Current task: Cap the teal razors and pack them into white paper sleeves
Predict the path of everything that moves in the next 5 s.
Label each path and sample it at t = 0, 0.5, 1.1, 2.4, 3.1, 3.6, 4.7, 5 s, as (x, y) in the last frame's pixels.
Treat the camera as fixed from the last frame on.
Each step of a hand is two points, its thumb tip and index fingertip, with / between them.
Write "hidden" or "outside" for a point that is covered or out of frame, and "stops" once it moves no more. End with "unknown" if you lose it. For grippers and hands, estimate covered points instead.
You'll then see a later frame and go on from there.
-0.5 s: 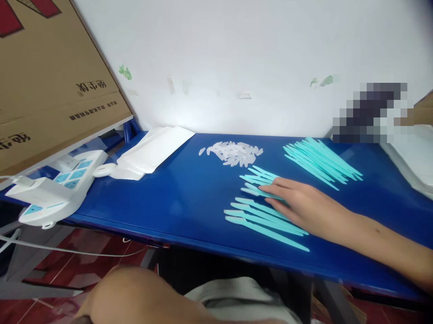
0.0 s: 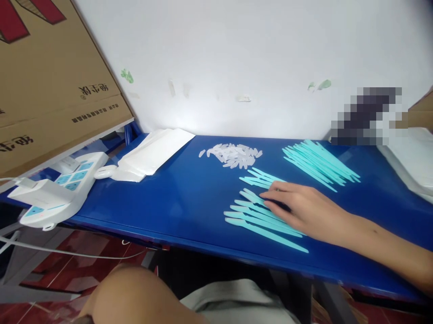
translucent razor cap: hidden hidden (202, 153) (204, 154) (208, 156) (216, 170) (234, 182) (234, 183)
right hand: (267, 202)/(259, 202) (274, 187)/(272, 187) (272, 187)/(270, 188) (273, 193)/(265, 192) (273, 190)/(272, 191) (273, 184)/(272, 184) stops

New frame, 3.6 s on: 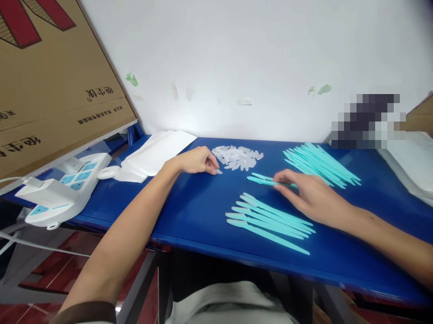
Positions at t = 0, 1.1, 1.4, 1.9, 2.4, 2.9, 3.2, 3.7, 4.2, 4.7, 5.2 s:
translucent razor cap: (218, 172) (236, 184) (235, 185) (233, 185) (233, 185) (233, 185) (233, 185) (237, 188) (242, 183) (245, 184) (246, 185)
left hand: (216, 174)/(219, 172) (234, 189)/(234, 184) (236, 188)/(234, 181) (241, 169)/(235, 165) (242, 179)/(235, 177) (237, 177)/(237, 177) (234, 181)/(234, 179) (234, 189)/(234, 189) (236, 183)/(236, 185) (242, 184)/(243, 186) (242, 183)/(244, 186)

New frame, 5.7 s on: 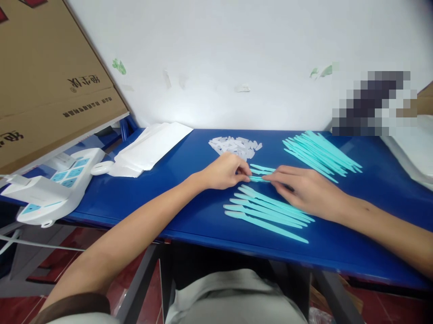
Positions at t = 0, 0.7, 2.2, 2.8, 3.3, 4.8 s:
translucent razor cap: hidden hidden hidden (237, 159) (241, 167) (246, 171)
left hand: (250, 180)/(251, 181) (253, 177)/(249, 174) (233, 161)/(234, 157) (231, 159)/(241, 158) (238, 166)/(241, 169) (244, 175)/(244, 172)
right hand: (276, 182)/(261, 180) (274, 184)/(264, 183) (280, 174)/(269, 174) (279, 174)/(267, 172) (279, 173)/(275, 174) (280, 173)/(267, 170)

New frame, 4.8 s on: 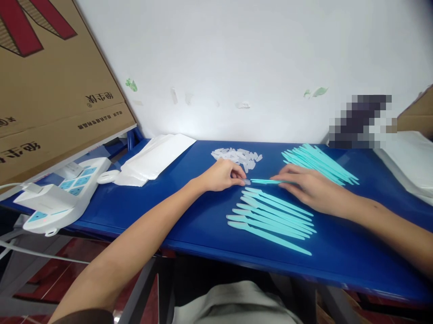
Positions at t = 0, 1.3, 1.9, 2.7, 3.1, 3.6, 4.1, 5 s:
bunch of capped teal razors: (271, 218) (271, 218) (271, 218) (267, 210) (268, 206) (273, 206) (357, 154) (304, 166)
white paper sleeve: (161, 156) (161, 156) (161, 156) (161, 156) (163, 157) (171, 134) (200, 123) (196, 139)
left hand: (246, 185)/(245, 182) (259, 185)/(256, 186) (240, 165)/(224, 174) (180, 146)/(170, 137) (185, 157)/(171, 141) (185, 138)/(169, 118) (212, 137)/(195, 111) (204, 140)/(192, 122)
right hand: (280, 184)/(268, 181) (271, 191)/(268, 190) (272, 194)/(291, 197) (270, 227)/(251, 189) (276, 213)/(254, 198) (278, 205)/(269, 204) (302, 161)/(311, 168) (276, 167)/(289, 188)

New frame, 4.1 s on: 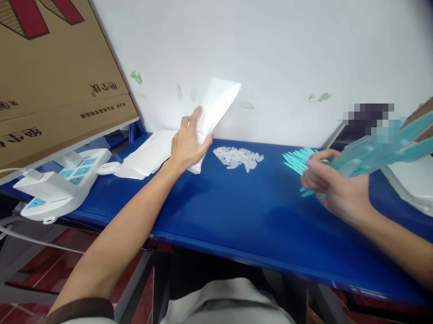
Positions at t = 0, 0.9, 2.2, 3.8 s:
bunch of capped teal razors: (359, 158) (305, 168) (305, 173) hidden
white paper sleeve: (209, 118) (201, 135) (192, 154) (187, 158)
left hand: (216, 134)/(201, 108) (207, 137)/(196, 118) (215, 142)/(204, 134) (355, 168)/(347, 178)
right hand: (304, 162)/(312, 170) (278, 168)/(289, 189) (270, 186)/(291, 197) unknown

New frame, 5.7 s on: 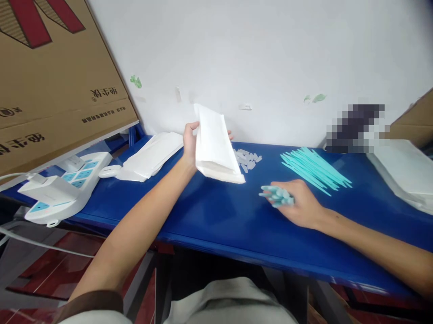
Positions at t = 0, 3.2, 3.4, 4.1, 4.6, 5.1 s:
white paper sleeve: (215, 144) (406, 162) (399, 170) stops
bunch of uncapped teal razors: hidden hidden hidden (304, 168) (302, 164) (277, 178)
left hand: (206, 114)/(224, 122) (202, 138)/(201, 135) (189, 148)/(182, 140) (213, 149)/(208, 159) (217, 156)/(212, 164) (219, 158)/(216, 166)
right hand: (264, 197)/(282, 204) (384, 141)/(390, 135) (370, 155)/(375, 147) (306, 154)/(317, 165) (294, 170)/(295, 169) (278, 184)/(271, 178)

